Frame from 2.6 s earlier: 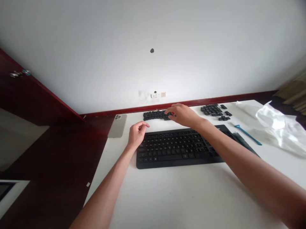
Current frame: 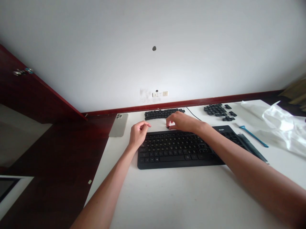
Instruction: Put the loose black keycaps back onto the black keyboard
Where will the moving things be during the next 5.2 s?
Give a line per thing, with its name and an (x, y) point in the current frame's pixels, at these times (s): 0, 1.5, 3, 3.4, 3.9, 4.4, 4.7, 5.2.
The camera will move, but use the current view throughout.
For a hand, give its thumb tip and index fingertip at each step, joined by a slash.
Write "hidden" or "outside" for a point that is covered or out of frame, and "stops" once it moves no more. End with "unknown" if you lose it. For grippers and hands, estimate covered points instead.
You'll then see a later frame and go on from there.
small black keycap: (169, 127) (192, 139) (193, 152) (193, 152) (192, 151) (189, 150) (190, 150) (193, 151)
right hand: (171, 127)/(168, 128) (195, 141)/(192, 143) (194, 152)/(191, 154) (194, 152)/(191, 156) (192, 150)/(192, 155) (190, 149)/(189, 151) (191, 150)/(190, 152) (190, 148)/(191, 149)

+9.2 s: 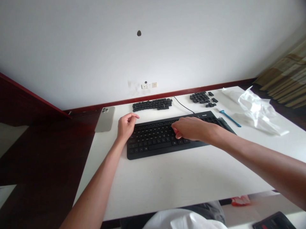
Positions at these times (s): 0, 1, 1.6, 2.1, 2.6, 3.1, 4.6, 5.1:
right hand: (178, 136)/(181, 137) (176, 132)/(179, 132) (172, 138)/(174, 136) (176, 136)/(173, 141) stops

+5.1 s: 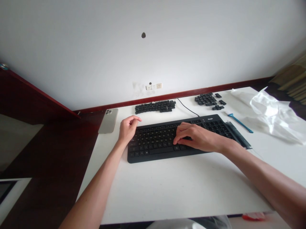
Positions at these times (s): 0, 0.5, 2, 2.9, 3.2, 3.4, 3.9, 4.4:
small black keycap: (161, 111) (161, 111) (158, 116) (186, 126) (185, 139) (184, 142) stops
right hand: (177, 142)/(174, 146) (178, 142)/(175, 146) (158, 116)/(155, 115) (186, 129)/(184, 124) (186, 141)/(184, 139) (186, 143)/(183, 142) (187, 143)/(183, 145) (186, 144)/(180, 140)

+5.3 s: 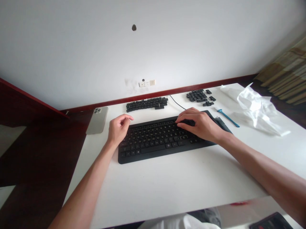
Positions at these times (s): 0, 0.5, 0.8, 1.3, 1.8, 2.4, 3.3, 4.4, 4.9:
left hand: (127, 120)/(133, 121) (172, 150)/(178, 137) (174, 152)/(180, 135) (173, 151)/(178, 139) (173, 151)/(178, 139) (174, 151)/(178, 139) (139, 121)/(140, 124) (128, 114)/(131, 118) (129, 115)/(131, 118)
right hand: (179, 124)/(176, 124) (182, 122)/(179, 124) (183, 122)/(179, 124) (182, 123)/(179, 124) (181, 123)/(178, 125) (181, 124)/(178, 125) (179, 139)/(177, 140) (178, 139)/(175, 140) (179, 142)/(176, 146)

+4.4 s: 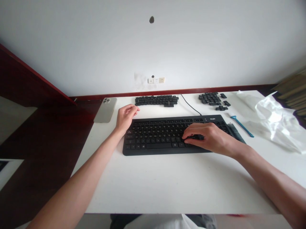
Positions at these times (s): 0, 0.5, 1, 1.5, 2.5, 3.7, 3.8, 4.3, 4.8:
wide black keycap: (169, 106) (169, 106) (169, 106) (169, 106) (169, 107) (160, 112) (156, 112) (154, 114) (166, 113)
left hand: (138, 108)/(140, 112) (138, 108)/(140, 112) (138, 108)/(139, 112) (138, 108)/(140, 112) (139, 109)/(141, 114) (144, 112)/(144, 115) (147, 113)/(146, 116) (149, 113)/(146, 121) (137, 109)/(137, 117)
right hand: (187, 140)/(183, 140) (188, 143)/(183, 146) (188, 142)/(187, 149) (187, 138)/(182, 140) (169, 107)/(167, 109) (162, 111)/(159, 112) (158, 111)/(155, 112) (155, 116)/(151, 113) (170, 115)/(165, 112)

